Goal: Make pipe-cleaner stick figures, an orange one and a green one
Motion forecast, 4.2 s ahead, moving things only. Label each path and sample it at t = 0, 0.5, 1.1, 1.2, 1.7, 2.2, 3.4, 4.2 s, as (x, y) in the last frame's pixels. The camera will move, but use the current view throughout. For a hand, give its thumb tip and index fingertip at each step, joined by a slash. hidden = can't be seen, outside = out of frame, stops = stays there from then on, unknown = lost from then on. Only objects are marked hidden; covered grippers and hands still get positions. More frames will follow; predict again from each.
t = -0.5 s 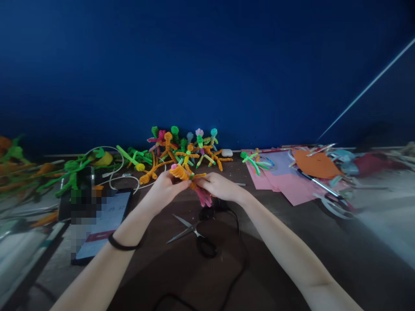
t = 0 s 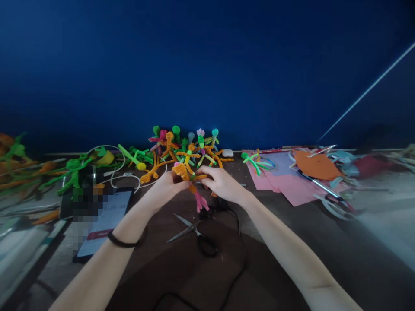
right hand: (201, 179)/(193, 180) (199, 181)/(195, 183) (197, 181)/(194, 190) (198, 183)/(197, 193) (197, 189)/(201, 193) (201, 190)/(200, 194) (207, 175)/(204, 181) (201, 194)/(203, 200)

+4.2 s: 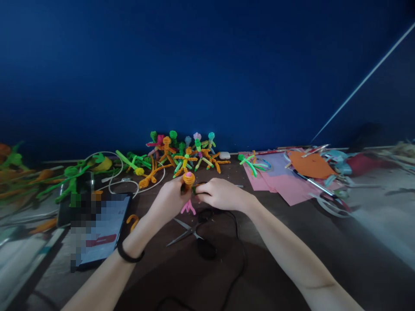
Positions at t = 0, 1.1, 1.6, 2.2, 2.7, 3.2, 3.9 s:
left hand: (188, 190)/(186, 193) (194, 192)/(196, 192) (190, 184)/(190, 186) (193, 187)/(191, 190) (195, 190)/(195, 188) (189, 182)/(187, 185) (194, 187)/(194, 187)
right hand: (198, 197)/(200, 203) (199, 187)/(208, 192) (200, 195)/(210, 202) (198, 199)/(204, 205) (201, 179)/(209, 188) (195, 193)/(203, 204) (201, 179)/(210, 188)

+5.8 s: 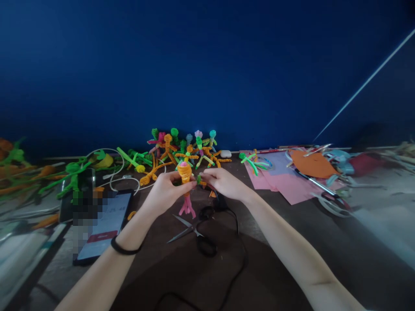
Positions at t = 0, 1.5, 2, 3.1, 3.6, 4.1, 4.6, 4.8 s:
orange pipe-cleaner figure with pink legs: (187, 187) (184, 189) (181, 188) (184, 188) (185, 183) (183, 184) stops
left hand: (196, 184)/(193, 183) (196, 188)/(194, 192) (191, 179)/(189, 180) (195, 186)/(194, 187) (195, 178)/(193, 177) (195, 180)/(193, 179) (189, 177)/(188, 176) (191, 180)/(191, 180)
right hand: (199, 174)/(209, 187) (202, 177)/(207, 186) (197, 178)/(197, 182) (201, 175)/(210, 184) (201, 178)/(210, 188) (199, 179)/(208, 189) (194, 190)/(201, 199) (197, 187)/(203, 198)

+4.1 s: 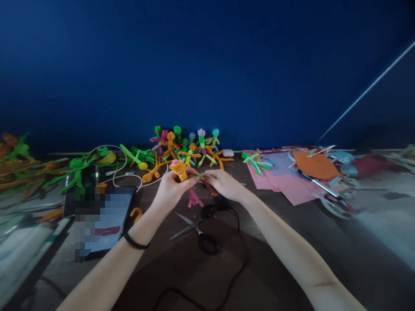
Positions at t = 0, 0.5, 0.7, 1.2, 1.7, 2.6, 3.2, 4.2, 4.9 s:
orange pipe-cleaner figure with pink legs: (187, 181) (183, 179) (184, 181) (190, 191) (188, 186) (195, 193) (188, 180) (187, 187) (190, 186)
left hand: (199, 178)/(197, 177) (193, 174)/(192, 174) (195, 177)/(194, 177) (203, 188)/(202, 186) (200, 178)/(198, 177) (201, 186)/(200, 184) (192, 175)/(190, 176) (192, 186)/(195, 181) (197, 182)/(196, 179)
right hand: (202, 176)/(211, 187) (198, 187)/(205, 196) (201, 185)/(207, 196) (203, 176)/(212, 187) (200, 180)/(208, 188) (202, 176)/(206, 183) (198, 182)/(202, 190) (203, 178)/(202, 180) (203, 175)/(204, 175)

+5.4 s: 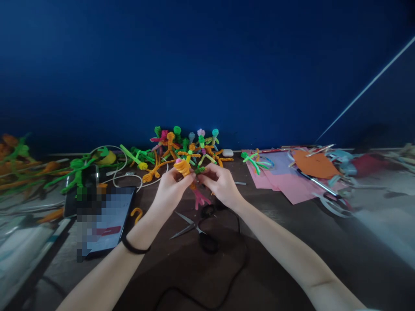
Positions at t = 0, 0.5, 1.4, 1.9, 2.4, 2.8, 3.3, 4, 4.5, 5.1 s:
orange pipe-cleaner figure with pink legs: (191, 182) (187, 180) (190, 192) (191, 191) (190, 194) (191, 187) (194, 182) (196, 165) (196, 164) (189, 169)
left hand: (195, 175)/(193, 175) (191, 175)/(188, 178) (194, 180)/(191, 183) (196, 179)/(193, 185) (197, 183)/(195, 186) (198, 181)/(196, 183) (199, 181)/(198, 171) (198, 176)/(196, 177) (197, 179)/(192, 178) (195, 183)/(196, 186)
right hand: (198, 177)/(200, 179) (196, 177)/(199, 178) (203, 180)/(199, 174) (201, 185)/(202, 183) (200, 185)/(199, 183) (199, 182)/(203, 181) (201, 173)/(203, 173) (198, 176)/(201, 179) stops

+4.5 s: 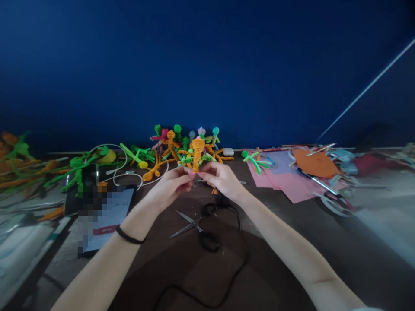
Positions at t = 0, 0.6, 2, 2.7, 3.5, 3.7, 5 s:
orange pipe-cleaner figure with pink legs: (196, 162) (190, 167) (160, 152) (163, 152) (164, 154) (165, 154) (188, 167)
green pipe-cleaner figure: (252, 160) (252, 160) (252, 159) (242, 157) (253, 154) (256, 157) (256, 157)
short orange pipe-cleaner piece: hidden hidden hidden hidden (246, 165) (242, 165) (209, 165)
left hand: (197, 178)/(193, 176) (195, 182)/(197, 184) (163, 154)/(167, 161) (167, 157)/(170, 164) (169, 157)/(171, 165) (171, 158)/(172, 166) (187, 172)/(191, 181)
right hand: (198, 175)/(204, 176) (199, 177)/(197, 175) (247, 161)/(241, 160) (251, 162)/(246, 158) (253, 157)/(250, 152) unknown

